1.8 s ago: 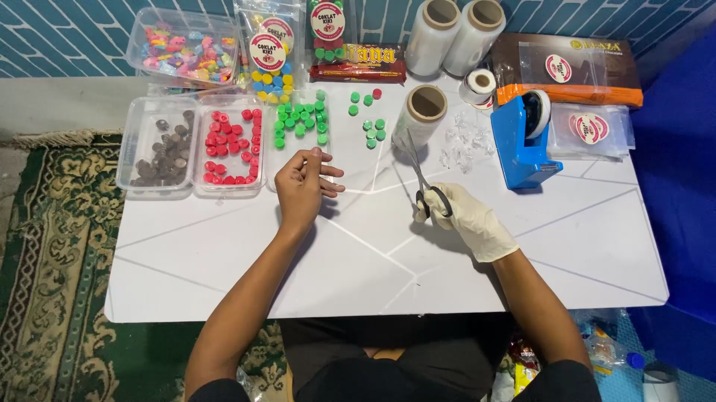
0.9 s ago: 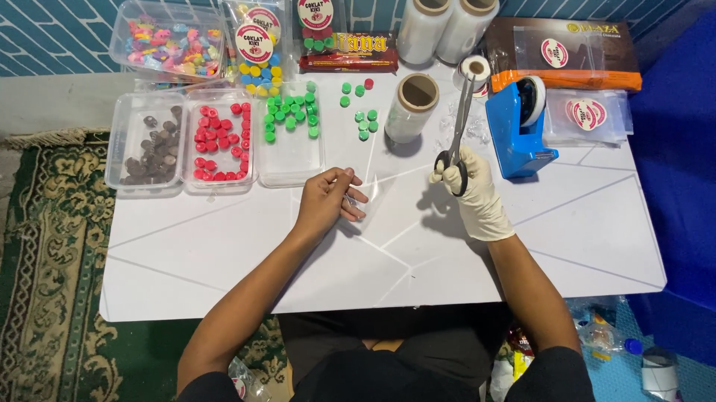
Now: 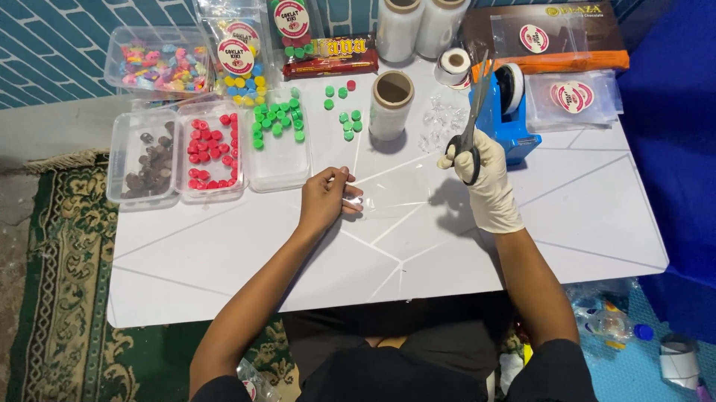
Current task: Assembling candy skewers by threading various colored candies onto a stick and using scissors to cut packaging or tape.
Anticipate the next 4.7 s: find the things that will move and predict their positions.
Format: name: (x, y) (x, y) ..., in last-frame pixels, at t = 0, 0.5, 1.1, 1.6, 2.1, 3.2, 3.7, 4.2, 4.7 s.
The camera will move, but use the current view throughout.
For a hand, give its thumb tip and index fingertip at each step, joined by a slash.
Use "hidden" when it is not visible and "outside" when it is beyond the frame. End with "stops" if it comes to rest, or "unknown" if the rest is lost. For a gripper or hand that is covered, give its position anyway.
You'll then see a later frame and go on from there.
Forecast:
black-handled scissors: (469, 133) (425, 241) (407, 224) (402, 222) (400, 217) (440, 200) (468, 202) stops
clear plastic film piece: (367, 199) (376, 185) (374, 192) (374, 193) (372, 192) (368, 189) stops
left hand: (344, 170)/(354, 181) (356, 185)/(357, 172) (361, 209)/(365, 178) (359, 211)/(365, 178) (357, 212)/(365, 179) (352, 209)/(358, 174) (359, 200)/(366, 173) (361, 206)/(366, 173) (355, 208)/(363, 168)
right hand: (452, 150)/(450, 149) (412, 243)/(433, 275) (399, 231)/(410, 252) (394, 227)/(403, 251) (389, 223)/(401, 243) (438, 220)/(448, 223) (474, 224)/(487, 210) (436, 196)/(437, 178) (366, 165)/(364, 162)

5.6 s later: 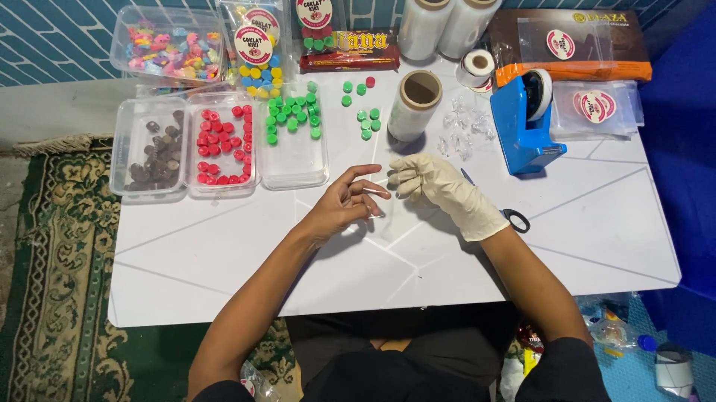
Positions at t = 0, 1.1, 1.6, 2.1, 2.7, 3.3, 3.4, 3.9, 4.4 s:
left hand: (369, 212)/(380, 169) (366, 184)/(369, 166) (366, 186)/(370, 167) (373, 192)/(374, 167) (388, 201)/(388, 184) (374, 197)/(383, 181) (369, 185)/(374, 172) (389, 203)/(396, 201) (374, 197)/(384, 192)
right hand: (413, 152)/(392, 161) (391, 192)/(386, 171) (407, 166)/(393, 163) (391, 189)/(386, 191) (410, 166)/(402, 167) (423, 155)/(414, 157) (420, 161)/(411, 162) (409, 188)/(399, 185) (439, 150)/(384, 181)

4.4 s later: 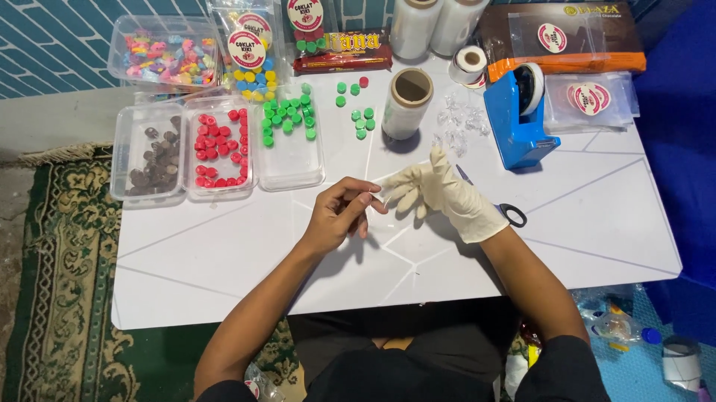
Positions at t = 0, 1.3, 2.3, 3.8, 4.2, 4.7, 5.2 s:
round red candy: hidden hidden hidden (244, 173) (263, 139) (357, 163) (384, 192)
left hand: (367, 194)/(377, 189) (372, 189)/(381, 189) (371, 196)/(379, 196) (246, 172)/(243, 162) (260, 144)/(259, 130) (355, 166)/(355, 155) (384, 195)/(386, 187)
right hand: (429, 146)/(378, 179) (399, 169)/(388, 162) (393, 184)/(379, 184) (391, 175)/(382, 175) (391, 175)/(381, 176) (398, 168)/(389, 167) (388, 175)/(382, 177)

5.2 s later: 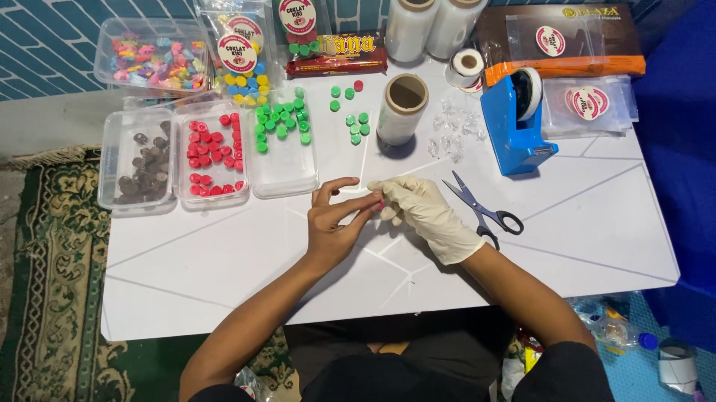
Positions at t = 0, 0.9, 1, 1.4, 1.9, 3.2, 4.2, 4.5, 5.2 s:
clear plastic film piece: (378, 203) (375, 204) (374, 204) (375, 203) (376, 204) (373, 196) (360, 194) (362, 195) (364, 206)
round red candy: (378, 202) (374, 200) (373, 200) (378, 199) (377, 200) (375, 192) (359, 188) (359, 194) (367, 210)
left hand: (378, 206)/(380, 198) (376, 202)/(374, 187) (377, 203)/(371, 186) (350, 186)/(331, 158) (372, 198)/(372, 194) (370, 199)/(369, 195) (351, 192)/(354, 186) (360, 194)/(359, 192) (365, 205)/(366, 186)
right hand: (382, 184)/(376, 186) (369, 204)/(368, 183) (369, 210)/(368, 183) (372, 204)/(375, 166) (374, 201)/(381, 156) (369, 197)/(375, 158) (362, 205)/(370, 168) (363, 203)/(368, 167) (362, 206)/(360, 180)

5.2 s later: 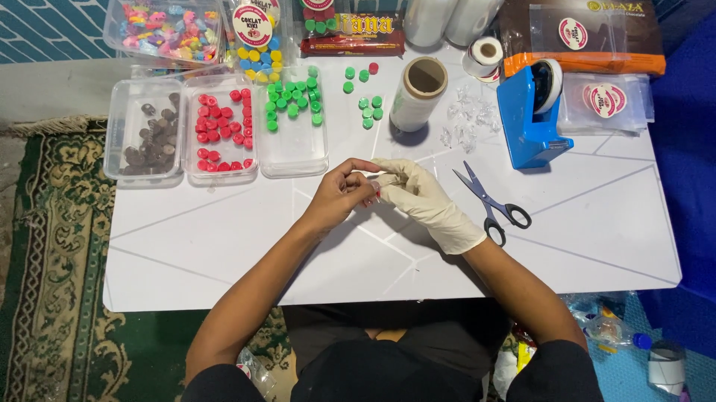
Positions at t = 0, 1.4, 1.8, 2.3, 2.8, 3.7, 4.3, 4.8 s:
round red candy: (377, 194) (381, 174) (381, 175) (380, 177) (374, 175) (385, 177) (383, 177) (381, 185)
left hand: (376, 189)/(378, 170) (380, 184)/(376, 175) (380, 184)/(374, 172) (381, 190)/(383, 186) (364, 177)/(368, 175) (371, 179)/(379, 174) (371, 184)/(378, 171) (376, 191)/(371, 199)
right hand: (373, 190)/(372, 163) (381, 171)/(385, 156) (385, 176)/(393, 149) (384, 176)/(391, 147) (380, 174)/(387, 150) (380, 183)/(382, 150) (386, 182)/(398, 141) (377, 193)/(386, 145)

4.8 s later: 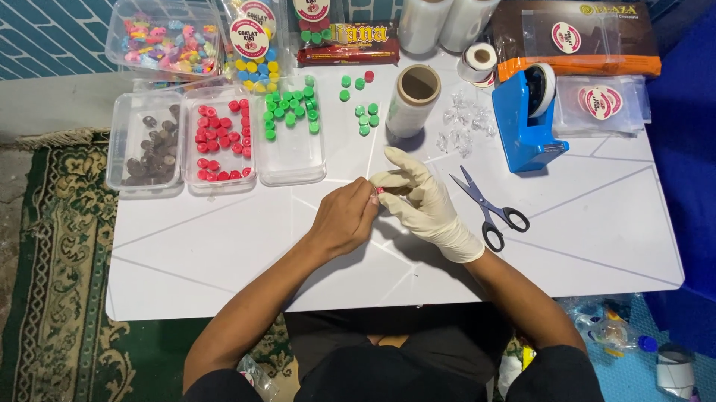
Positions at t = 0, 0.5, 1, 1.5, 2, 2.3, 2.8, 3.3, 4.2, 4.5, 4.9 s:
right hand: (375, 199)/(384, 152) (382, 199)/(388, 161) (378, 203)/(370, 195) (379, 204)/(373, 198) (377, 205)/(371, 194) (383, 188)/(378, 188) (384, 192)/(378, 188) (377, 191)/(370, 188) (378, 198)/(374, 181) (378, 206)/(371, 195) (384, 187)/(381, 193)

